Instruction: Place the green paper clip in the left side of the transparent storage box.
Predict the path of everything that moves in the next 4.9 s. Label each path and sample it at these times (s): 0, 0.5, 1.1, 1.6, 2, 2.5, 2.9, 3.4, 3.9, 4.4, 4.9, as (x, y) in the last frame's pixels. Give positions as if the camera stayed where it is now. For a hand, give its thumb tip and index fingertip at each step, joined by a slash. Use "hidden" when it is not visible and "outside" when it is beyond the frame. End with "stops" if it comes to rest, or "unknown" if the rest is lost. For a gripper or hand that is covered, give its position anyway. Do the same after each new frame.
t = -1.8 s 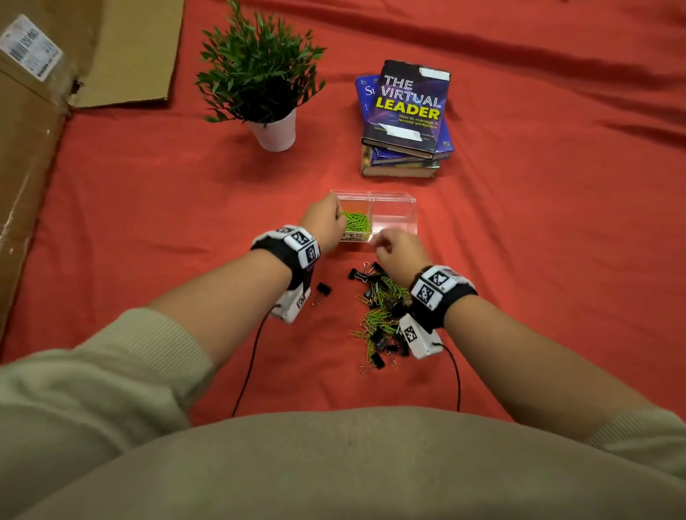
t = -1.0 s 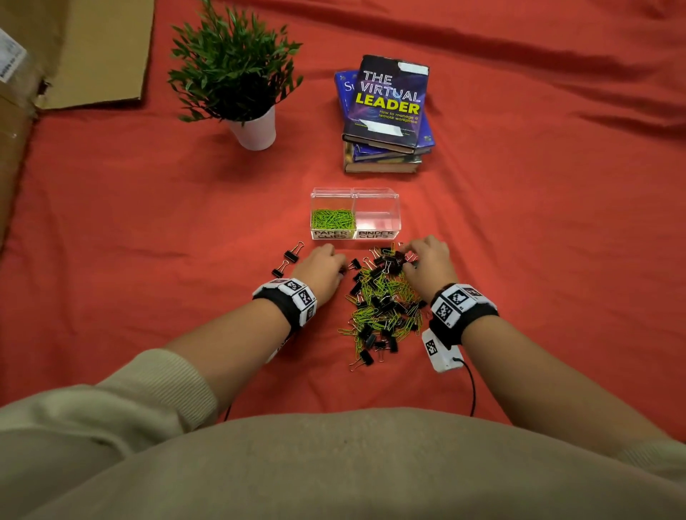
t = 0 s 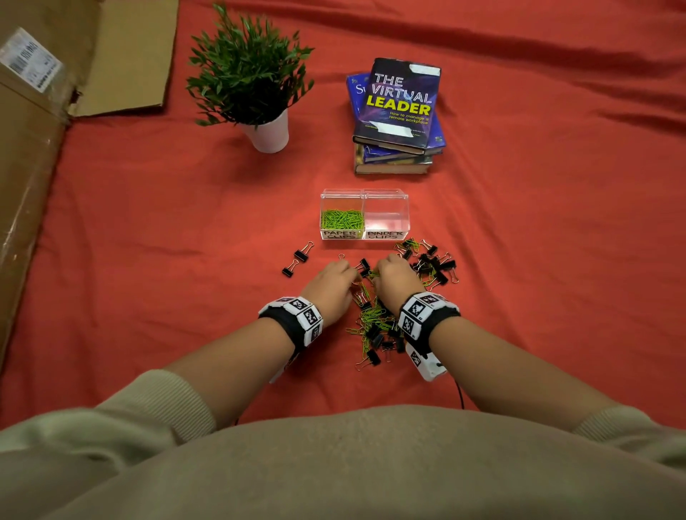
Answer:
bunch of green paper clips: hidden (393, 262) hidden hidden hidden (343, 203) hidden hidden hidden hidden hidden
left hand: (346, 290)/(358, 278) (355, 287)/(362, 283) (336, 275)/(352, 279) (356, 304)/(354, 294) (349, 293)/(347, 291) (331, 262)/(333, 264) (334, 207)/(341, 209) (367, 293)/(367, 291) (359, 301)/(357, 293) (364, 315)/(362, 313) (347, 301)/(345, 301)
right hand: (381, 278)/(381, 271) (392, 268)/(388, 263) (386, 270)/(380, 269) (386, 289)/(378, 285) (381, 287)/(377, 287) (343, 205)/(344, 204) (371, 255)/(367, 257) (386, 303)/(391, 294) (386, 304)/(373, 282) (395, 311)/(388, 310) (377, 268)/(373, 267)

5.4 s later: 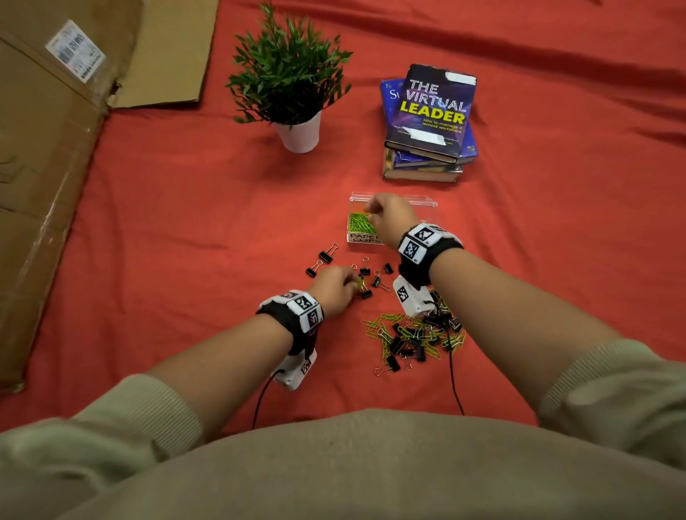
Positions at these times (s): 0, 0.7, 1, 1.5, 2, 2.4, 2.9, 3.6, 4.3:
bunch of green paper clips: hidden hidden hidden hidden (421, 308) hidden hidden hidden (415, 330)
left hand: (354, 281)/(358, 280) (373, 227)/(379, 215) (377, 318)/(372, 309) (368, 321)/(372, 317) (364, 311)/(374, 304) (384, 331)/(383, 333) (380, 339)/(378, 330) (356, 303)/(354, 300) (374, 332)/(372, 326)
right hand: (374, 215)/(367, 213) (397, 306)/(393, 300) (393, 322)/(394, 311) (397, 328)/(398, 322) (417, 293)/(412, 297) (400, 351)/(396, 341) (420, 325)/(416, 322) (403, 316)/(405, 321) (400, 320)/(397, 325)

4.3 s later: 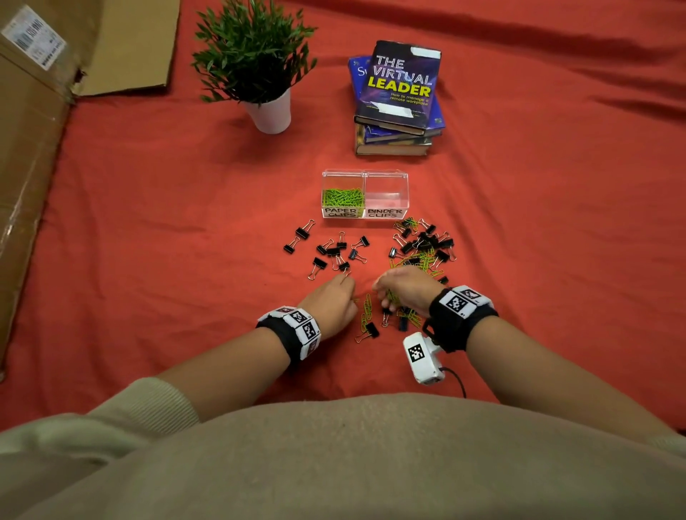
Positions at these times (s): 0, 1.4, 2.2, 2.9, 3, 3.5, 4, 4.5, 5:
bunch of green paper clips: (390, 295) (400, 257) hidden hidden hidden hidden hidden hidden hidden
black binder clip: (372, 330) (372, 330) (372, 330) (371, 332) (373, 332) (376, 316) stops
left hand: (352, 300)/(349, 295) (362, 312)/(360, 318) (332, 183)/(342, 191) (364, 329)/(363, 319) (366, 330)/(364, 318) (347, 298)/(351, 295) (373, 282)/(373, 279) (375, 290)/(374, 286) (380, 279)/(382, 276)
right hand: (375, 286)/(373, 291) (394, 245)/(383, 248) (391, 202)/(377, 202) (393, 292)/(391, 284) (394, 293)/(392, 285) (397, 288)/(393, 281) (398, 294)/(398, 291) (397, 295)/(400, 300) (445, 271)/(435, 261)

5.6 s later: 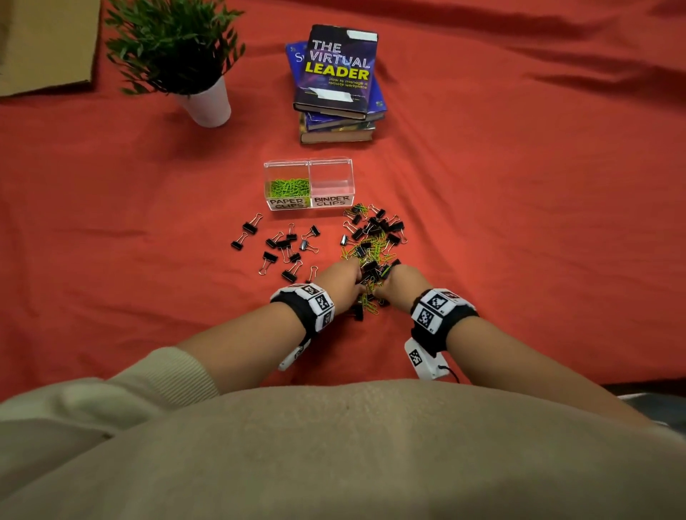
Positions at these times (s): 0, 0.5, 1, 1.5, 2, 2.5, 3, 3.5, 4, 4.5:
bunch of green paper clips: hidden hidden (409, 287) hidden hidden hidden hidden hidden (392, 281) (387, 278)
left hand: (364, 285)/(356, 278) (329, 274)/(330, 274) (377, 301)/(362, 288) (338, 282)/(333, 281) (358, 295)/(351, 282) (351, 284)/(349, 281) (334, 251)/(336, 252) (332, 255)/(340, 266) (353, 285)/(340, 287) (343, 275)/(338, 279)
right hand: (375, 293)/(392, 292) (382, 277)/(382, 282) (398, 277)/(394, 283) (389, 298)/(393, 302) (385, 281)/(384, 288) (388, 285)/(399, 282) (367, 302)/(371, 284) (376, 290)/(377, 292) (383, 274)/(375, 265) (373, 290)/(379, 288)

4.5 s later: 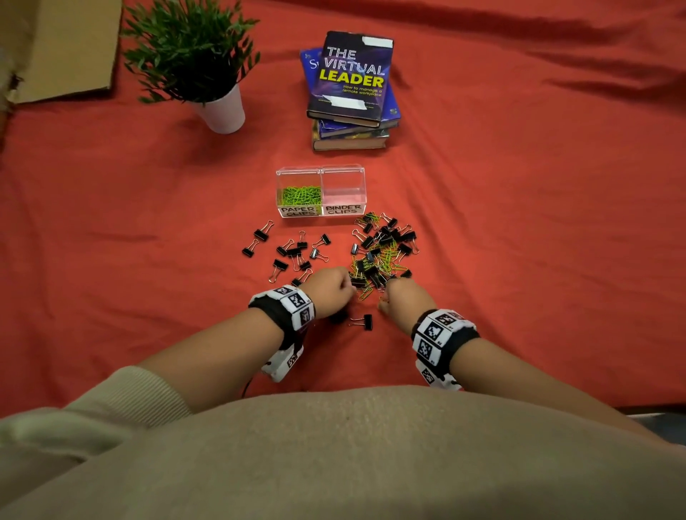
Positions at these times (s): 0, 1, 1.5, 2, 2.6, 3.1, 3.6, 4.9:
bunch of green paper clips: (398, 290) (389, 283) (297, 183) hidden hidden hidden hidden hidden
left hand: (353, 285)/(347, 290) (346, 282)/(344, 279) (281, 236)/(274, 247) (286, 183)/(297, 183) (345, 284)/(342, 269) (355, 280)/(345, 271) (347, 269)/(339, 257) (354, 270)/(356, 260)
right hand: (383, 301)/(389, 299) (373, 271)/(374, 274) (299, 183)/(297, 184) (340, 198)/(329, 198) (376, 287)/(375, 271) (399, 267)/(400, 260) (383, 296)/(387, 282) (384, 273)/(383, 274)

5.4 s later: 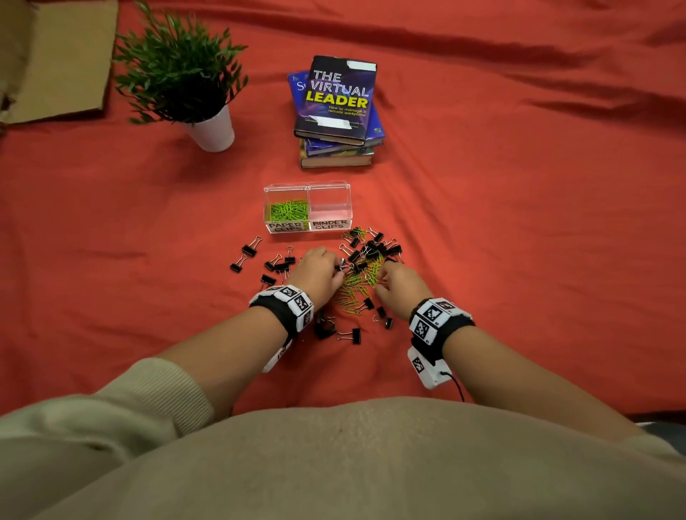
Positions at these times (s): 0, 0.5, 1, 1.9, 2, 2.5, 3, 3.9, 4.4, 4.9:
bunch of green paper clips: hidden hidden hidden (284, 251) (278, 234) hidden hidden hidden hidden hidden
left hand: (341, 270)/(335, 262) (353, 298)/(348, 272) (337, 275)/(344, 270) (281, 255)/(277, 255) (274, 237)/(271, 236) (281, 207)/(279, 199) (345, 290)/(334, 275) (325, 283)/(331, 276) (280, 238)/(287, 238) (288, 198)/(289, 196)
right hand: (377, 285)/(379, 279) (366, 285)/(377, 274) (375, 283)/(377, 282) (291, 205)/(292, 204) (294, 206)/(292, 200) (373, 271)/(368, 271) (359, 294)/(374, 283) (350, 254)/(351, 259) (295, 205)/(291, 203) (366, 270)/(355, 270)

